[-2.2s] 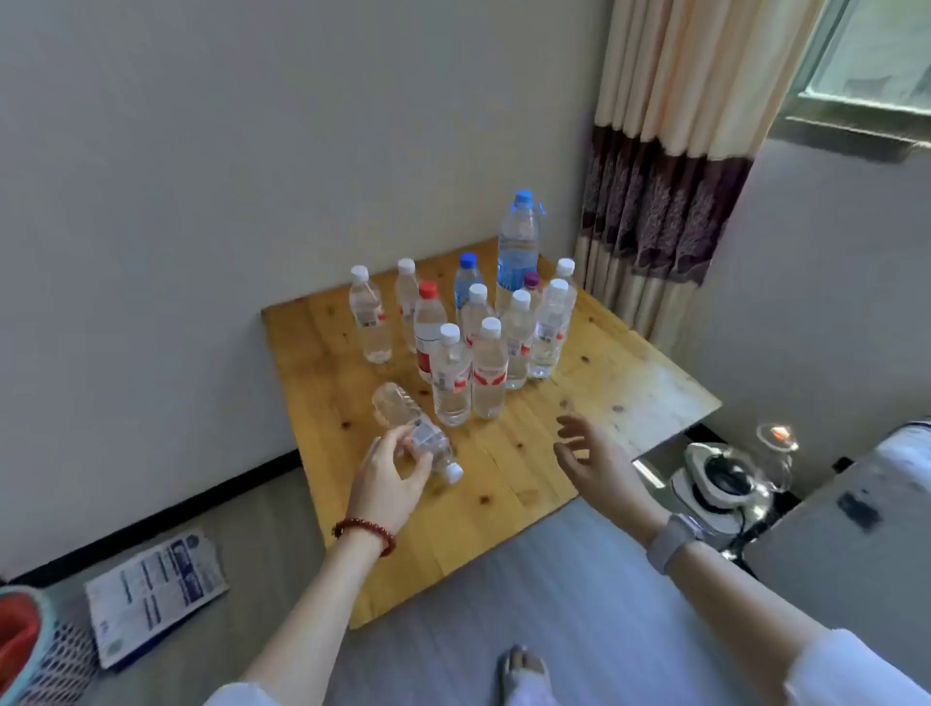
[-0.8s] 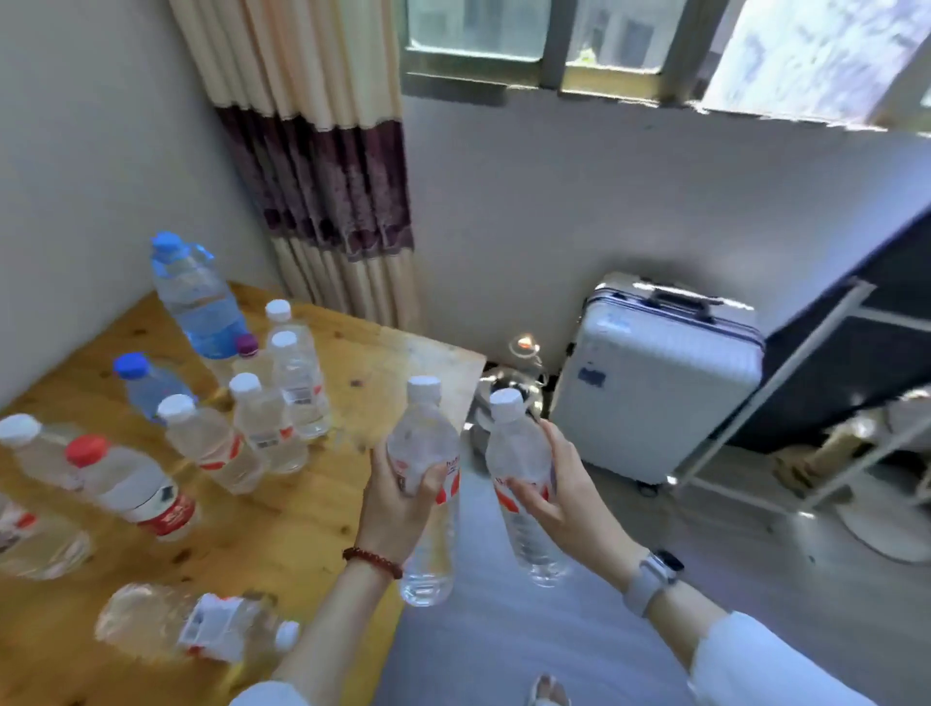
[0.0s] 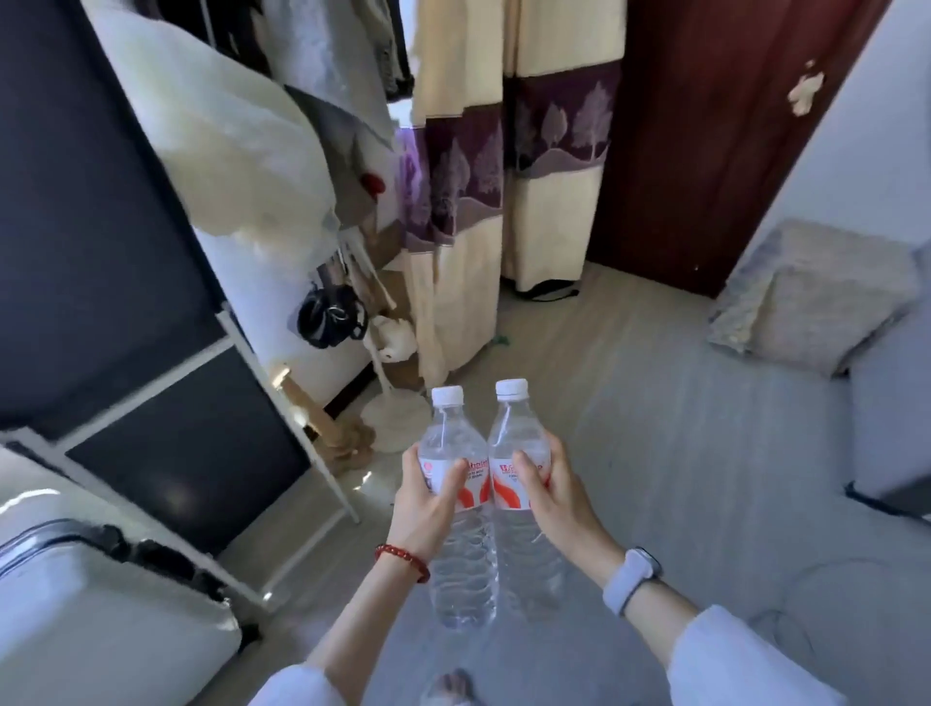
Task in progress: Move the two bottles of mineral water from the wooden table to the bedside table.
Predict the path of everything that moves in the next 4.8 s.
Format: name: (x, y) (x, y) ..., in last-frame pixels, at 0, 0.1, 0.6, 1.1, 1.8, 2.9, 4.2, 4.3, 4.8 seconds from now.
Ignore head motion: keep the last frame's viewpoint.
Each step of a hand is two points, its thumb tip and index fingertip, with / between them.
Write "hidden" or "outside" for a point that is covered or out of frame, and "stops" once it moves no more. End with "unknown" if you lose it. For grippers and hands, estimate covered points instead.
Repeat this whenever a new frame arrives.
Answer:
white-capped water bottle: (457, 507) (516, 434) (676, 243) (790, 172) (841, 153) (843, 176) hidden hidden hidden
white-capped water bottle: (524, 498) (576, 428) (726, 248) (839, 179) (885, 148) (867, 171) hidden hidden hidden
left hand: (459, 461)/(441, 447) (521, 399)/(501, 387) (684, 240)/(670, 240) (790, 177)/(780, 177) (837, 176)/(819, 167) (835, 201)/(819, 189) (683, 228)/(667, 235) (679, 275)/(663, 286) (504, 485)/(488, 510)
right hand: (510, 458)/(520, 426) (566, 397)/(575, 377) (725, 242)/(738, 245) (836, 178)/(843, 187) (864, 171)/(885, 169) (841, 189)/(859, 193) (666, 205)/(659, 214) (650, 249)/(642, 262) (459, 435)/(449, 454)

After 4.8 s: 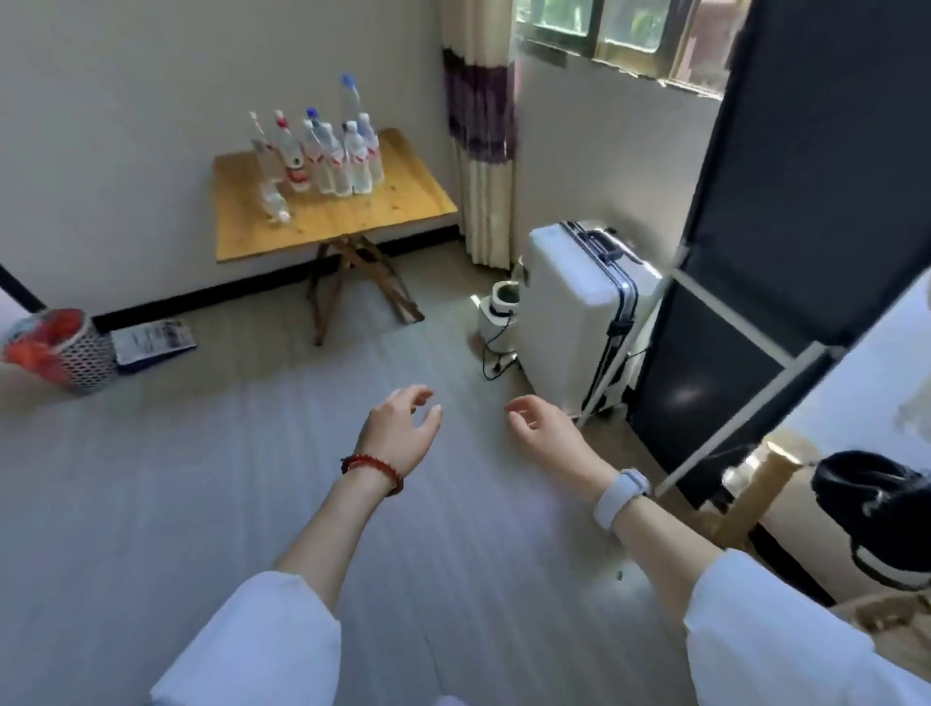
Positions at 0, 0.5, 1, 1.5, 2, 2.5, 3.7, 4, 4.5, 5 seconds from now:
white-capped water bottle: (336, 162) (336, 162) (336, 162) (330, 159) (345, 159) (391, 161) outside outside hidden hidden
white-capped water bottle: (358, 159) (358, 159) (358, 159) (355, 155) (369, 159) (410, 166) outside outside hidden hidden
left hand: (436, 403)/(432, 393) (320, 213)/(319, 212) (329, 164)/(317, 160) (339, 163)/(319, 160) (347, 162)/(336, 158) (389, 142)/(400, 154) outside outside unknown
right hand: (509, 413)/(503, 410) (380, 208)/(379, 212) (364, 155)/(371, 154) (345, 158)/(361, 151) (360, 159)/(371, 153) (410, 154)/(413, 151) outside outside unknown

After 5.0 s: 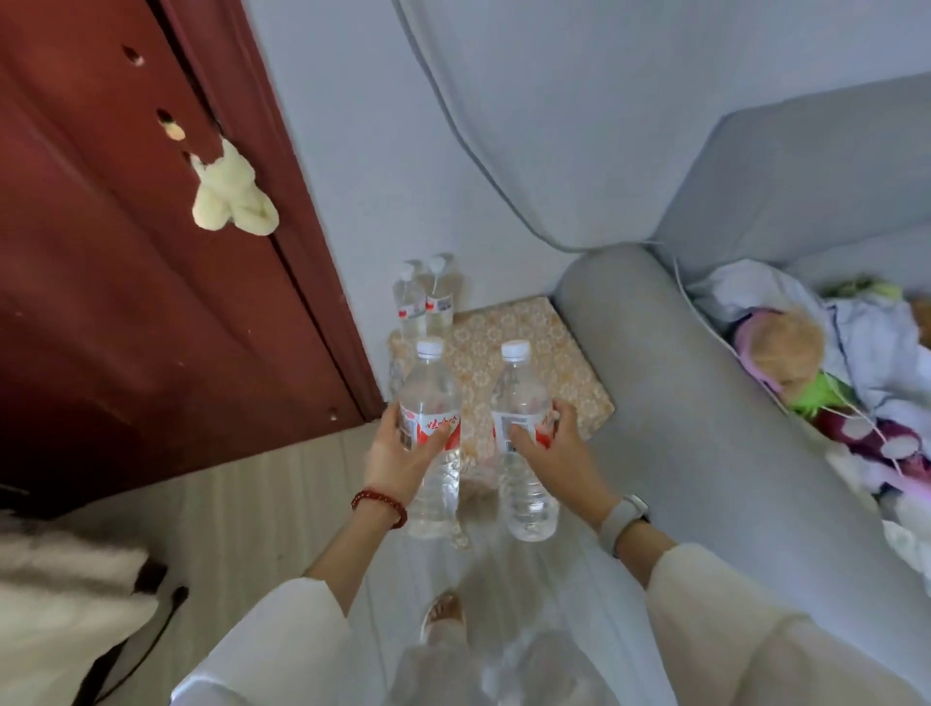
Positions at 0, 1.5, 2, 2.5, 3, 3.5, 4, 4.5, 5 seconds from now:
white-capped water bottle: (431, 437) (480, 294) (466, 288) stops
white-capped water bottle: (524, 440) (513, 291) (494, 282) stops
left hand: (448, 427)/(422, 398) (484, 293)/(476, 268) (468, 283)/(460, 258) (465, 311)/(442, 294) (222, 701)/outside unknown
right hand: (507, 426)/(534, 401) (502, 293)/(511, 267) (485, 281)/(500, 264) (498, 307)/(494, 305) (298, 572)/(289, 583) unknown

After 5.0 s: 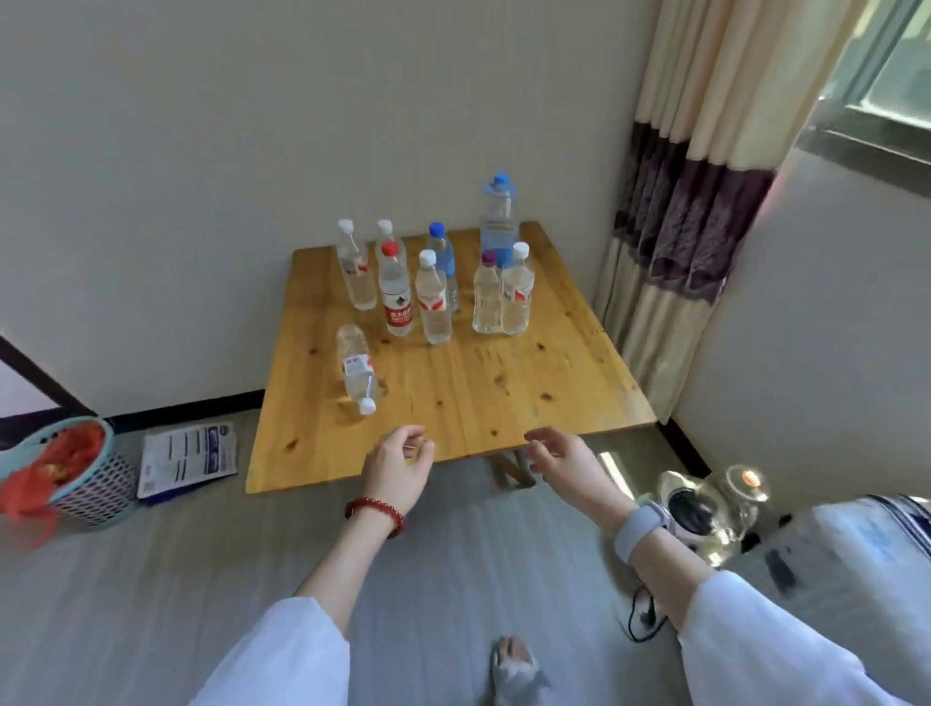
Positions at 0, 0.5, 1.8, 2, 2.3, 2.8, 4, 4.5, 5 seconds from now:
red-capped water bottle: (396, 290) (396, 290) (561, 417) (692, 619) outside hidden hidden hidden hidden
white-capped water bottle: (432, 297) (432, 297) (611, 510) outside outside hidden hidden hidden hidden
left hand: (429, 438)/(425, 430) (387, 296)/(366, 285) (598, 410)/(598, 405) (765, 647)/(756, 608) outside unknown
right hand: (531, 441)/(522, 437) (431, 297)/(454, 278) (619, 468)/(667, 491) outside unknown

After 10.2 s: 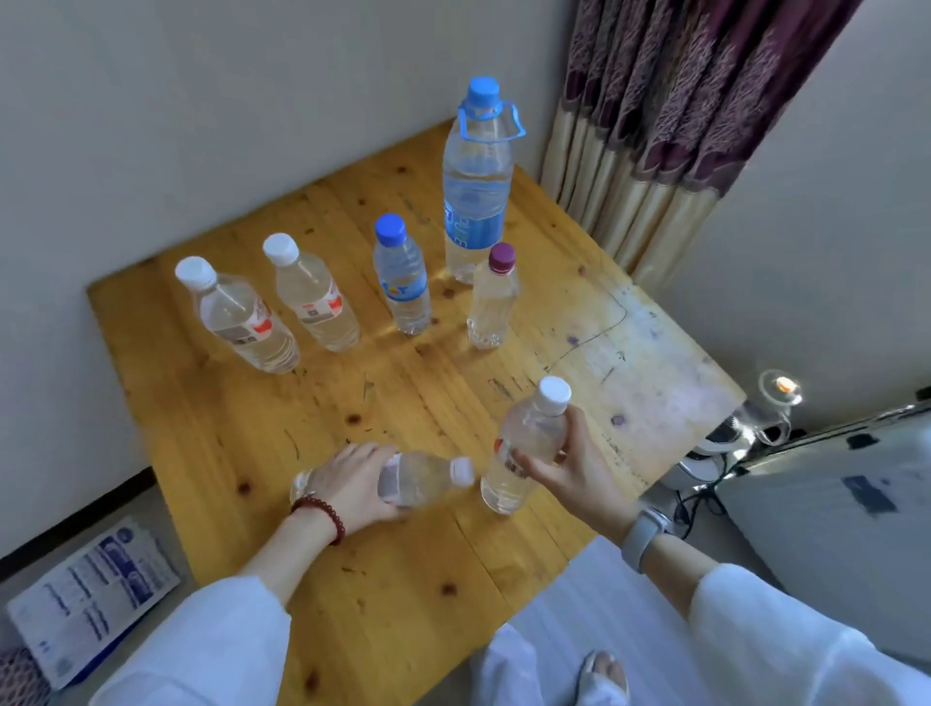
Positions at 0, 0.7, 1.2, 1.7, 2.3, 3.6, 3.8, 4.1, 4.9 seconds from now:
white-capped water bottle: (390, 482) outside hidden hidden hidden hidden hidden hidden hidden
white-capped water bottle: (524, 447) outside hidden hidden hidden hidden hidden hidden hidden
left hand: (410, 511)/(401, 448) outside unknown
right hand: (510, 452)/(538, 406) outside unknown

